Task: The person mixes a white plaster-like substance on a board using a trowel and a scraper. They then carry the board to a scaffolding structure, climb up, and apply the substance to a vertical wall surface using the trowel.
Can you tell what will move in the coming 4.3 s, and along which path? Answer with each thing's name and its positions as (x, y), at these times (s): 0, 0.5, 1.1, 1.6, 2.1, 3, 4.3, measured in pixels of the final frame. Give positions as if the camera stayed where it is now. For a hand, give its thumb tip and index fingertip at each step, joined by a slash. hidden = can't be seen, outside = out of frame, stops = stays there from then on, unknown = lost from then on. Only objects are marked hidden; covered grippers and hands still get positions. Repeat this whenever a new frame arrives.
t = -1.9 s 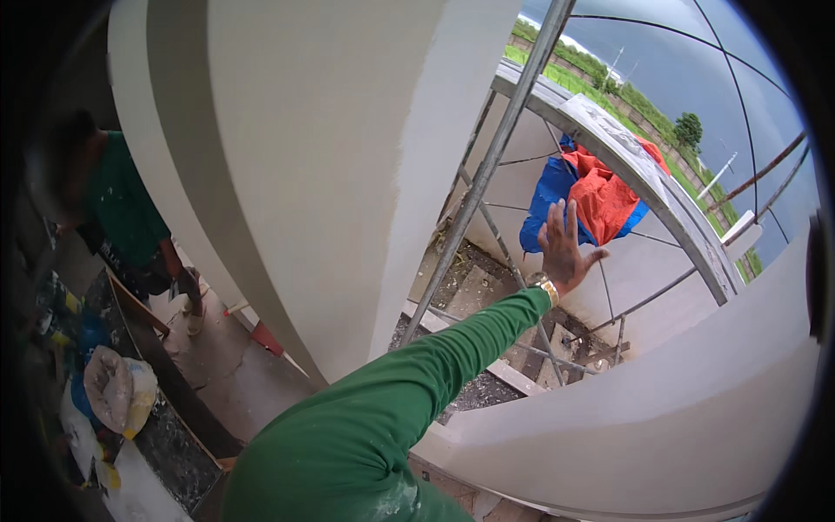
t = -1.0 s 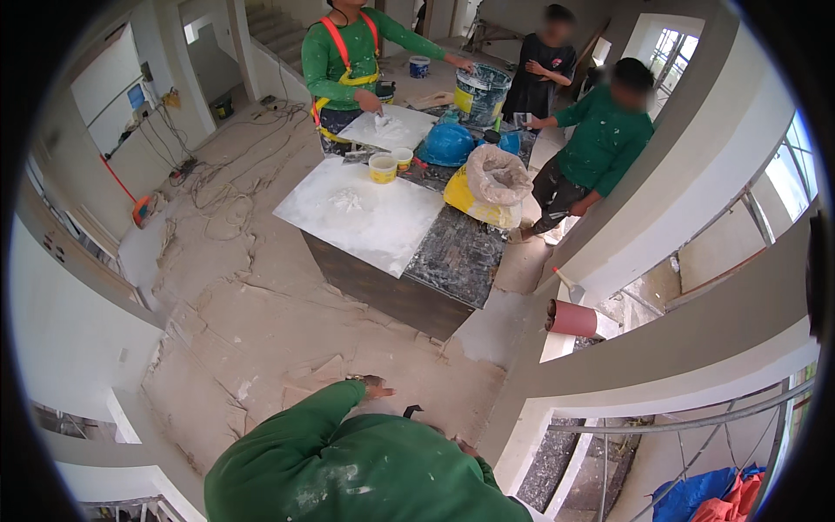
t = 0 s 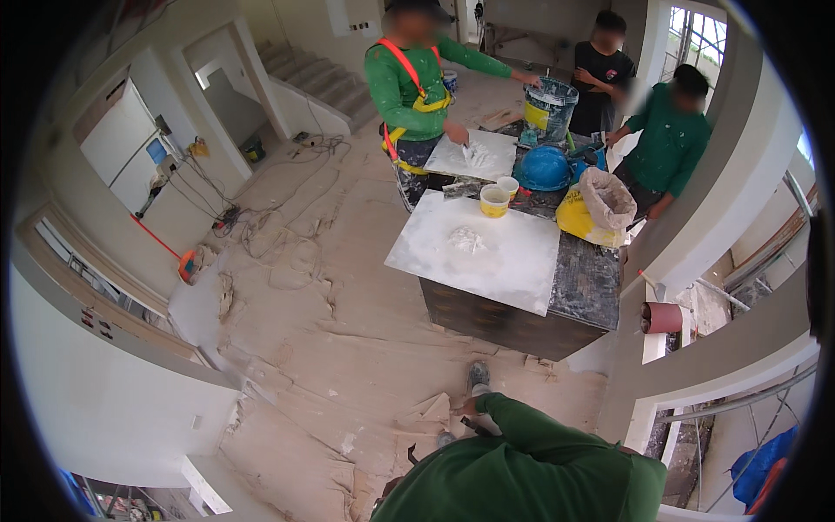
left hand: (407, 475)/(402, 471) (392, 425)/(388, 430) (408, 379)/(398, 385) (419, 346)/(407, 347) (388, 393)/(383, 397) (323, 342)/(324, 348) (304, 177)/(305, 182)
right hand: (449, 415)/(452, 414) (476, 373)/(478, 376) (486, 370)/(485, 374) (492, 365)/(486, 363) (459, 371)/(451, 368) (349, 332)/(363, 332) (368, 216)/(372, 225)

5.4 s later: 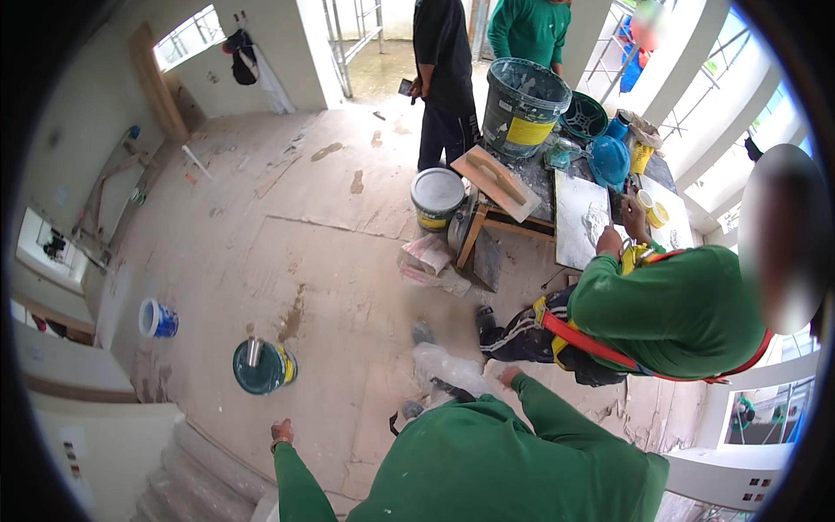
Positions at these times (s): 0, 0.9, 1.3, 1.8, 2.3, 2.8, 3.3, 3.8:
left hand: (293, 420)/(293, 422) (297, 280)/(290, 285) (282, 249)/(279, 255) (294, 152)/(292, 159) (305, 125)/(303, 132) (348, 67)/(344, 71) (386, 60)/(383, 65) (432, 44)/(433, 47)
right hand: (500, 382)/(500, 380) (423, 252)/(426, 252) (405, 268)/(409, 271) (367, 160)/(370, 162) (382, 136)/(381, 140) (393, 105)/(390, 110) (453, 69)/(453, 72) (435, 83)/(434, 89)

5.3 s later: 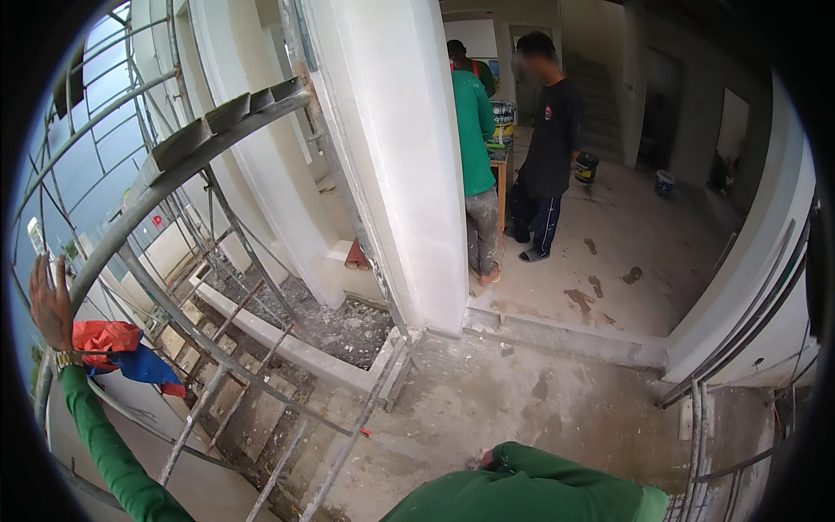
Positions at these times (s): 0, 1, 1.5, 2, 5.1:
left hand: (63, 273)/(53, 255) (35, 336)/(42, 359) (39, 331)/(46, 352) (38, 328)/(46, 350) unknown
right hand: (479, 469)/(480, 470) (280, 379)/(267, 364) (65, 271)/(88, 248) (66, 274)/(91, 256) unknown

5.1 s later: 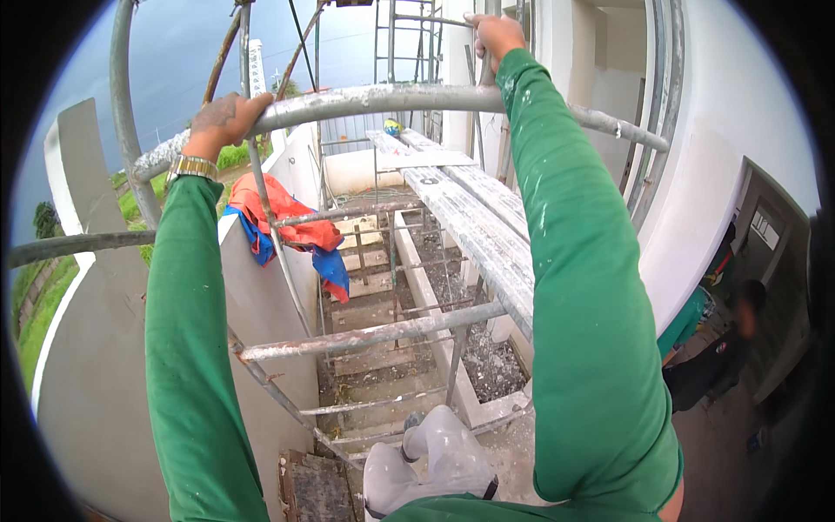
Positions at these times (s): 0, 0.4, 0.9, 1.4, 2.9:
left hand: (267, 98)/(255, 113) (258, 114)/(238, 136) outside outside outside
right hand: (467, 17)/(477, 21) (456, 25)/(463, 33) (457, 23)/(467, 35) (439, 26)/(447, 36) unknown

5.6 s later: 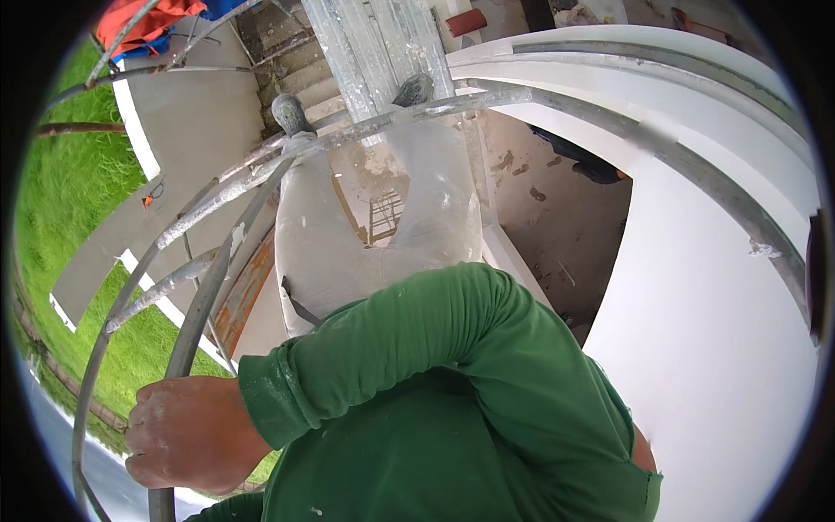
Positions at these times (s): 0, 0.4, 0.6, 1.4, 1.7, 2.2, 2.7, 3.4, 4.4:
right hand: (184, 472)/(177, 458) (501, 82)/(499, 71) (556, 117)/(577, 109) (551, 128)/(550, 125) (539, 126)/(540, 126) (524, 128)/(527, 119) (620, 189)/(610, 186) (625, 164)/(620, 171) (558, 68)/(556, 78)

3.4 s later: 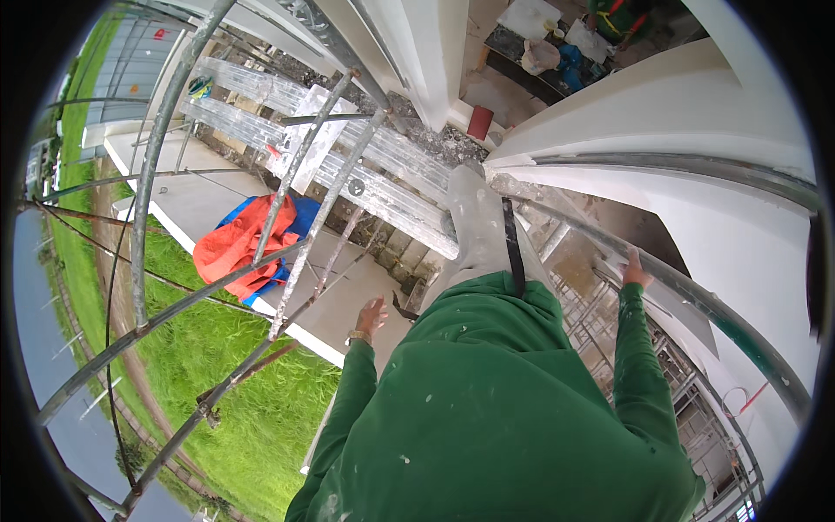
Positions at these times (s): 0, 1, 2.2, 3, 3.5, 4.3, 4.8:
left hand: (380, 297)/(381, 299) (354, 179)/(352, 183) unknown
right hand: (632, 249)/(634, 249) (566, 250)/(569, 247) (764, 170)/(766, 179) (761, 166)/(763, 177) (757, 164)/(758, 177) (752, 167)/(747, 175) (754, 170)/(745, 176)

